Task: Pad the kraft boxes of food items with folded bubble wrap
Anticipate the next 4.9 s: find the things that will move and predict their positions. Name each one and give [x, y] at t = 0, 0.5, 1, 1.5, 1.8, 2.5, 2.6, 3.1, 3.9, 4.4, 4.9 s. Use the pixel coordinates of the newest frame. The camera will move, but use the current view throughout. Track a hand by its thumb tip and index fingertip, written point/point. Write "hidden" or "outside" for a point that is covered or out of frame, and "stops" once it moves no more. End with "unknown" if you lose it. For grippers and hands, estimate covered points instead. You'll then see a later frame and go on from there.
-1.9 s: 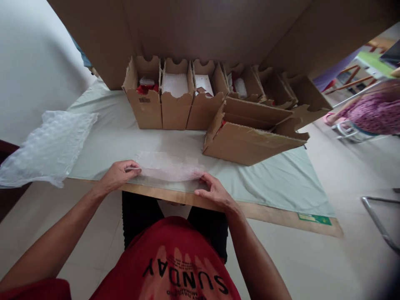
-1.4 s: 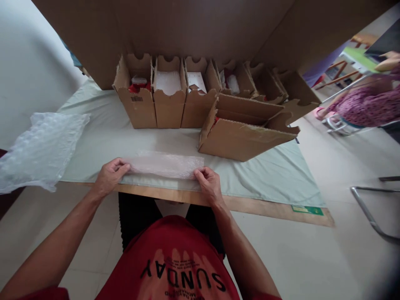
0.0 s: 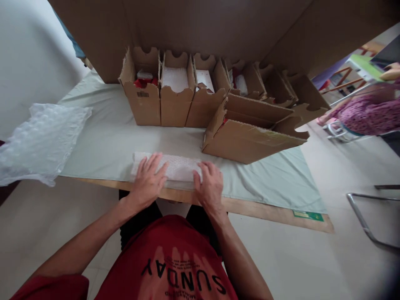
small bubble wrap sheet: [170, 168] [169, 168] [170, 166] [161, 161] [160, 165] [163, 164] [163, 160] [163, 159] [164, 158] [164, 159] [159, 163]
left hand: [162, 175]/[167, 164] [153, 179]/[154, 167] [140, 164]/[143, 156] [136, 168]/[136, 167] [151, 183]/[138, 167] [133, 190]/[136, 170] [139, 190]/[143, 164] [156, 168]/[155, 172] [159, 179]/[164, 172] [155, 162]/[157, 155] [155, 174]/[153, 167]
right hand: [193, 171]/[194, 164] [199, 177]/[200, 167] [205, 174]/[205, 169] [191, 154]/[187, 150] [179, 143]/[172, 134] [173, 182]/[164, 179] [171, 179]/[167, 181] [172, 167]/[171, 163] [174, 173]/[169, 173] [173, 165]/[172, 157] [169, 168]/[164, 165]

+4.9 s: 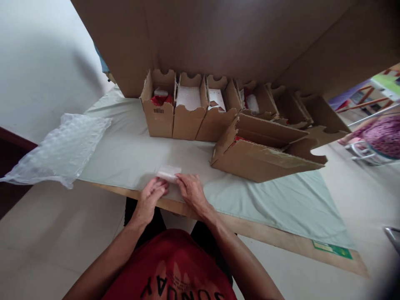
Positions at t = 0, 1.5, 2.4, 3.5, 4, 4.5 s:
small bubble wrap sheet: [168, 175] [291, 143] hidden hidden hidden hidden
kraft box with red snack packets: [265, 151] [272, 157] [269, 159] [263, 157] [260, 157] [244, 164]
left hand: [164, 186]/[162, 178] [237, 162]/[244, 165] [236, 165]/[243, 165] [230, 158]/[217, 135] [234, 149]/[231, 137] [196, 168]/[199, 151]
right hand: [177, 180]/[172, 177] [313, 143]/[305, 145] [241, 149]/[232, 151] [295, 187]/[303, 177] [292, 172]/[277, 164] [274, 195]/[258, 188]

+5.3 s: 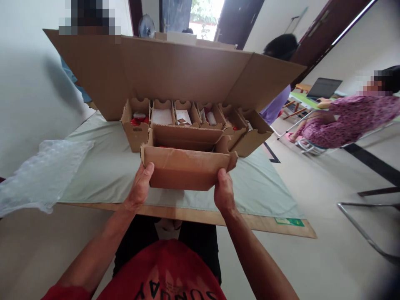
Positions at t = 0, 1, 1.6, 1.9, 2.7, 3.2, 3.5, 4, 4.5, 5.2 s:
kraft box with red snack packets: [186, 159] [175, 159] [93, 172] [91, 158] [112, 126] [113, 125] [113, 125] [113, 125] [111, 125] [110, 122]
left hand: [152, 162]/[157, 151] [139, 165]/[143, 153] [110, 202]/[77, 194] [115, 186]/[80, 182] [129, 149]/[106, 136] [131, 148]/[112, 136] [135, 163]/[127, 154] [133, 178]/[132, 170] [122, 151]/[108, 139] [133, 149]/[131, 142]

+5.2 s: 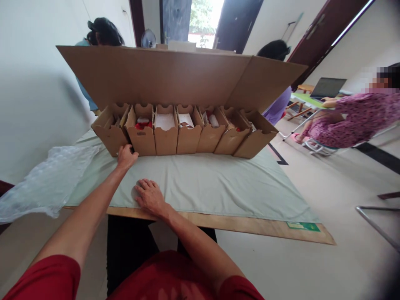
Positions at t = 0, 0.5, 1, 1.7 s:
left hand: [135, 153]/[134, 147] [140, 158]/[140, 151] [165, 156]/[167, 150] [135, 163]/[139, 162]

